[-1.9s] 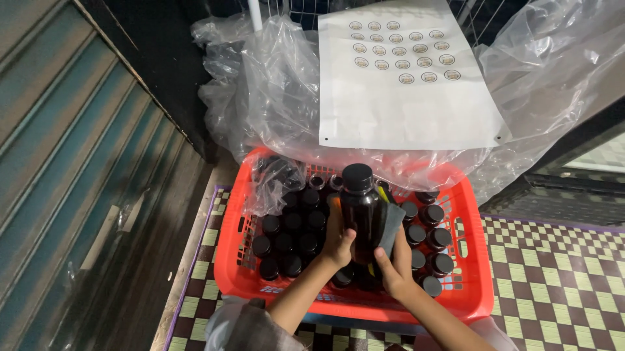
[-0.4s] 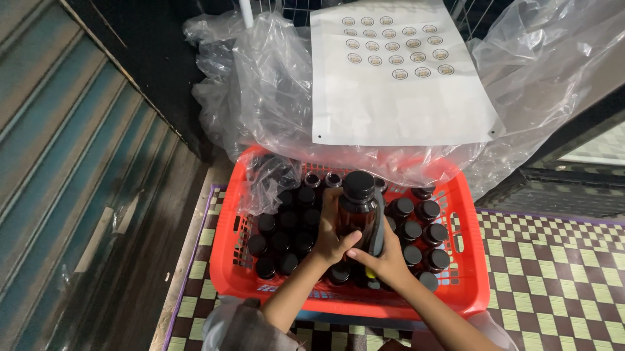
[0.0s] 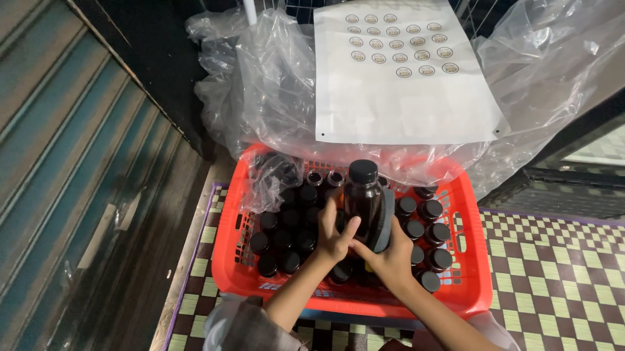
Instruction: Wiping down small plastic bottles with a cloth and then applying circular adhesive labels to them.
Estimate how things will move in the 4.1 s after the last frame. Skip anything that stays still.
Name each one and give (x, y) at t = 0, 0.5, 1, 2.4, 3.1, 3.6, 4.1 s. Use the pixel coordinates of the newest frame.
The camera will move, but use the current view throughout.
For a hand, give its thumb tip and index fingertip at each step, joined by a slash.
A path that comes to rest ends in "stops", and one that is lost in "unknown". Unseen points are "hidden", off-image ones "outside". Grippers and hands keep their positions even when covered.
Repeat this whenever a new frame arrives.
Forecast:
amber bottle with black cap: (362, 203) (360, 208) (367, 213) (352, 206) (373, 224) (358, 214) (361, 205)
left hand: (360, 217)/(354, 187) (378, 223)/(364, 187) (383, 230)/(369, 188) (367, 215)/(357, 186) (384, 239)/(351, 183) (361, 222)/(330, 176) (360, 202)/(347, 191)
right hand: (350, 242)/(379, 213) (354, 244)/(387, 201) (392, 209)/(373, 199) (376, 225)/(370, 202) (397, 211)/(380, 198) (361, 239)/(364, 203) (353, 238)/(371, 211)

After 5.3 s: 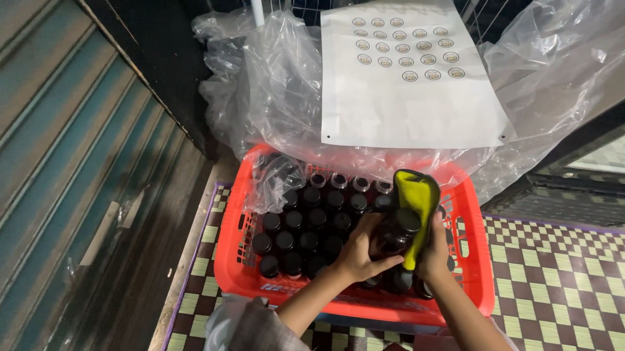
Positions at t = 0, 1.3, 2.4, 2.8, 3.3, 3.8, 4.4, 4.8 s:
amber bottle with black cap: (393, 236) (360, 204) (376, 225) (358, 218) (354, 207) (364, 199) (372, 226) (357, 216)
gray and yellow cloth: (418, 210) (379, 221) (403, 213) (384, 232) (378, 236) (368, 227) (400, 217) (383, 235)
left hand: (404, 260)/(390, 220) (358, 206)/(348, 188) (387, 237)/(360, 184) (364, 223)/(336, 172) (357, 211)/(351, 182) (358, 208)/(349, 190) (379, 226)/(369, 203) (354, 212)/(353, 207)
right hand: (441, 212)/(410, 196) (369, 242)/(380, 211) (405, 218)/(391, 194) (383, 224)/(367, 215) (363, 245)/(367, 211) (340, 266)/(380, 214) (391, 232)/(394, 201) (359, 257)/(364, 219)

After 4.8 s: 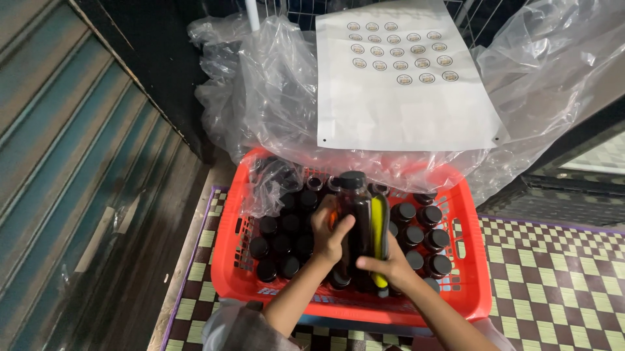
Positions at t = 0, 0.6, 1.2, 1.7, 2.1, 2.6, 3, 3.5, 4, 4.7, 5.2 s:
amber bottle with black cap: (354, 219) (346, 210) (343, 217) (369, 215) (378, 223) (387, 231) (383, 227) (385, 222) (390, 225) (384, 229) (393, 228)
gray and yellow cloth: (380, 239) (374, 224) (393, 215) (435, 201) (430, 213) (429, 225) (418, 229) (398, 228) (422, 228) (414, 238) (419, 220)
left hand: (351, 216)/(350, 211) (357, 221)/(323, 173) (317, 185)/(309, 190) (334, 197)/(339, 206) (351, 219)/(357, 225) (369, 230)/(377, 241) (368, 229)/(375, 234) (361, 230)/(362, 238) (372, 226)/(370, 239) (357, 223)/(371, 224) (368, 237)/(382, 251)
right hand: (356, 260)/(361, 223) (348, 253)/(360, 223) (370, 246)/(381, 217) (409, 217)/(425, 202) (427, 230)/(426, 213) (421, 242)/(427, 230) (394, 246)/(402, 223) (379, 242)/(401, 217) (438, 231)/(414, 211) (377, 248)/(384, 238) (414, 234)/(406, 216)

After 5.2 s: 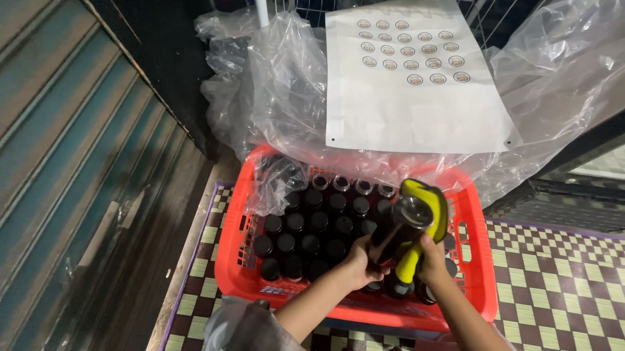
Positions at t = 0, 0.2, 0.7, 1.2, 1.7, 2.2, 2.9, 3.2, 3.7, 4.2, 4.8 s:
amber bottle with black cap: (398, 229) (394, 226) (382, 221) (375, 226) (361, 221) (362, 236) (371, 206) (379, 206) (401, 223) (380, 221) (376, 206)
gray and yellow cloth: (426, 222) (404, 248) (392, 248) (411, 233) (403, 256) (394, 291) (394, 223) (402, 216) (423, 222) (399, 235) (373, 232)
left hand: (372, 238)/(387, 253) (366, 236)/(377, 247) (353, 201)/(355, 216) (343, 193)/(342, 207) (313, 184)/(324, 178) (332, 197)/(354, 184) (390, 220)/(369, 187) (399, 214)/(372, 188) (403, 237)/(394, 197) (357, 210)/(353, 189) (366, 213)/(377, 211)
right hand: (421, 236)/(412, 218) (412, 244)/(396, 220) (413, 243)/(403, 220) (410, 221)/(408, 216) (403, 251)/(391, 235) (378, 287)/(353, 250) (364, 243)/(379, 201) (400, 225)/(408, 191) (425, 229)/(421, 193) (411, 229)/(392, 213) (367, 252)/(378, 222)

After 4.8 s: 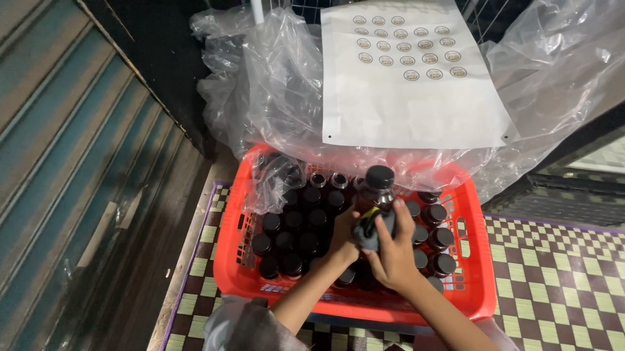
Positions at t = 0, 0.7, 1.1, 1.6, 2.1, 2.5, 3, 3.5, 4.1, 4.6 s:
amber bottle with black cap: (375, 202) (383, 219) (346, 188) (346, 183) (365, 198) (367, 195) (365, 212) (361, 239) (361, 234) (363, 233)
gray and yellow cloth: (372, 227) (401, 233) (360, 226) (377, 269) (395, 283) stops
white sheet of round labels: (409, 75) (409, 75) (409, 75) (409, 75) (409, 75) (409, 75) (404, 95) (400, 123) stops
single round-logo adhesive label: (411, 75) (411, 75) (411, 75) (411, 75) (411, 75) (411, 75) (411, 75) (411, 75) (411, 75) (404, 150)
left hand: (365, 209)/(376, 207) (364, 228)/(374, 210) (344, 201)/(343, 183) (367, 200)/(338, 176) (385, 219)/(361, 193) (386, 219)/(368, 192) (381, 240)/(365, 189) (378, 265)/(370, 244) (379, 258)/(367, 232) (381, 256)/(368, 228)
right hand: (366, 248)/(377, 218) (408, 226)/(400, 200) (358, 241)/(368, 206) (363, 250)/(379, 207) (405, 199)/(419, 174) (408, 176)/(420, 149) (396, 215)/(404, 187) (395, 256)/(390, 237) (397, 165)/(400, 164) (394, 157)/(395, 158)

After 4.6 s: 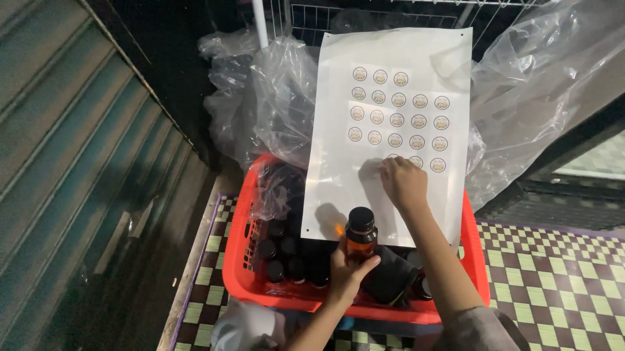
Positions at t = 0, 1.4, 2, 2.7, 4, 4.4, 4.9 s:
single round-logo adhesive label: (393, 160) (391, 160) (390, 161) (390, 161) (398, 252) (385, 266) (389, 255)
left hand: (378, 258)/(366, 232) (379, 257)/(365, 233) (379, 255)/(365, 235) (381, 256)/(366, 234) (365, 247)/(357, 230) (375, 258)/(362, 225) (365, 247)/(355, 228)
right hand: (388, 167)/(389, 168) (391, 169)/(390, 169) (390, 168)/(388, 166) (384, 173)/(386, 168) (409, 236)/(409, 244) (387, 241)/(392, 247) (388, 240)/(377, 238)

